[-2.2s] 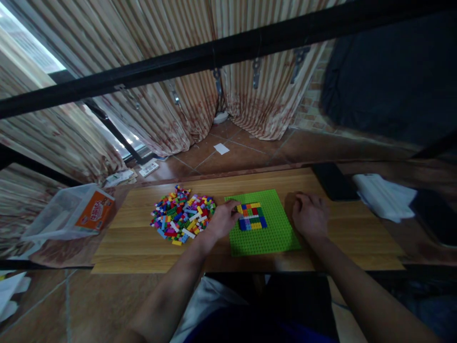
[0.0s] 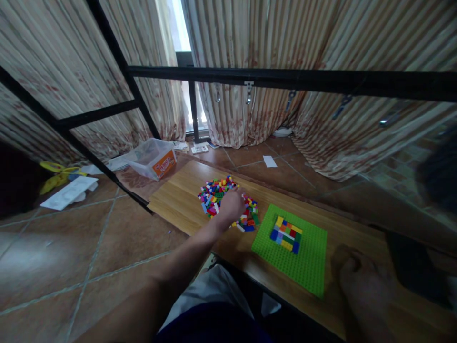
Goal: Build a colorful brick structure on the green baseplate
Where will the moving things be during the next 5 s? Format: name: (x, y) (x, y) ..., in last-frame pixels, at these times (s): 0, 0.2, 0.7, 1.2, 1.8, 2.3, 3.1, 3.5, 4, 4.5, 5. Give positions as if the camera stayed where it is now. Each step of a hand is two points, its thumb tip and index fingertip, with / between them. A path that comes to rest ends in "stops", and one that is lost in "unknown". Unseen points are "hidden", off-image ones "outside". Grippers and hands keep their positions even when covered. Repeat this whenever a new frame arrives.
gray brick: hidden hidden hidden (250, 193) (283, 215) (291, 218) (290, 220) stops
left hand: (241, 201)/(247, 195) (227, 197)/(230, 198) (232, 196)/(231, 197) (252, 196)/(253, 196) (282, 219)/(286, 213) (287, 221)/(291, 219) (283, 224)/(292, 219) (289, 219)/(295, 215) (288, 220)/(295, 217) (288, 222)/(292, 220) (288, 222)/(290, 217)

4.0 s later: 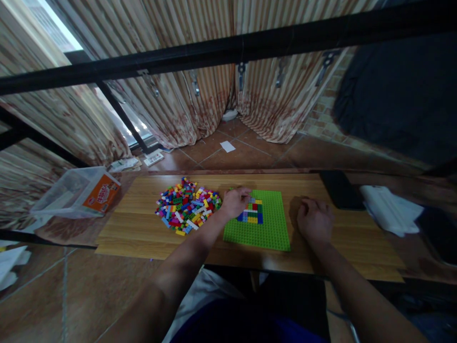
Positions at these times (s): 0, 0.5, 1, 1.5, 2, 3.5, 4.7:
left hand: (248, 198)/(253, 193) (249, 200)/(252, 197) (249, 200)/(250, 195) (227, 199)/(232, 195) (201, 224)/(205, 219) (215, 224)/(217, 221) (244, 200)/(247, 197)

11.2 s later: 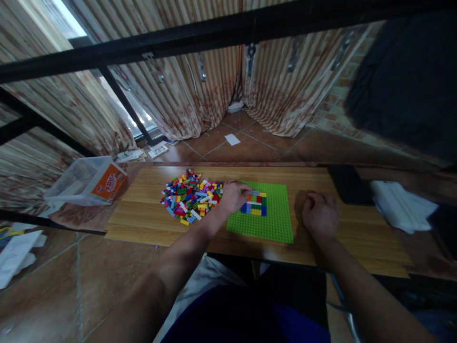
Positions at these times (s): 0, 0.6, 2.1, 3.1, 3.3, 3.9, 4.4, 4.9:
left hand: (248, 192)/(253, 192) (246, 192)/(251, 183) (245, 192)/(251, 186) (243, 190)/(251, 183) (247, 187)/(251, 182) (246, 192)/(251, 189) stops
right hand: (309, 201)/(308, 196) (309, 201)/(308, 195) (261, 188)/(264, 186) (262, 188)/(260, 191) stops

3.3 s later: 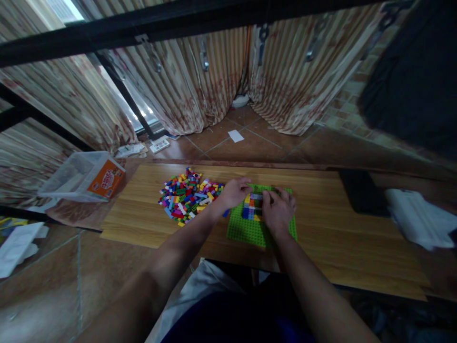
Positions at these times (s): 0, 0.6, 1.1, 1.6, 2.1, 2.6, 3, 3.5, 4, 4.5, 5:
blue brick: hidden hidden (226, 212) (226, 212) (226, 212) (226, 212) (226, 212) (226, 213) (266, 216) (284, 211) (272, 201)
left hand: (249, 190)/(254, 184) (248, 195)/(254, 191) (250, 192)/(255, 190) (255, 196)/(257, 192) (241, 187)/(244, 181) (152, 208)/(152, 201) (154, 204)/(159, 197) stops
right hand: (267, 192)/(263, 195) (265, 193)/(264, 194) (266, 193)/(264, 195) (266, 194)/(264, 195) (271, 194)/(266, 194) (277, 193)/(271, 194) (247, 210)/(245, 208) (221, 216)/(223, 208) (262, 220)/(264, 211) (280, 216)/(285, 205) (269, 204)/(272, 193)

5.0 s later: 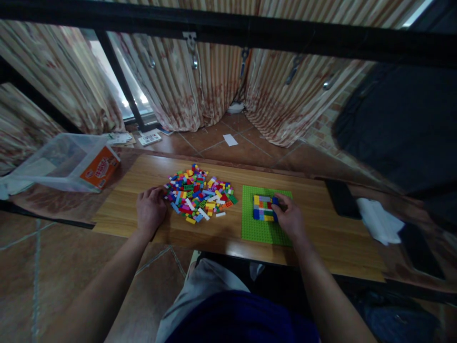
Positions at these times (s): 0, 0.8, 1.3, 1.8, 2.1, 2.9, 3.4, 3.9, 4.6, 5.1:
right hand: (273, 204)/(274, 195) (271, 207)/(269, 198) (271, 207)/(270, 201) (271, 207)/(268, 201) (273, 207)/(273, 197) (272, 205)/(269, 200) (244, 196)/(241, 194) (229, 193)/(230, 194) (229, 199)/(228, 201) (236, 197)/(235, 198)

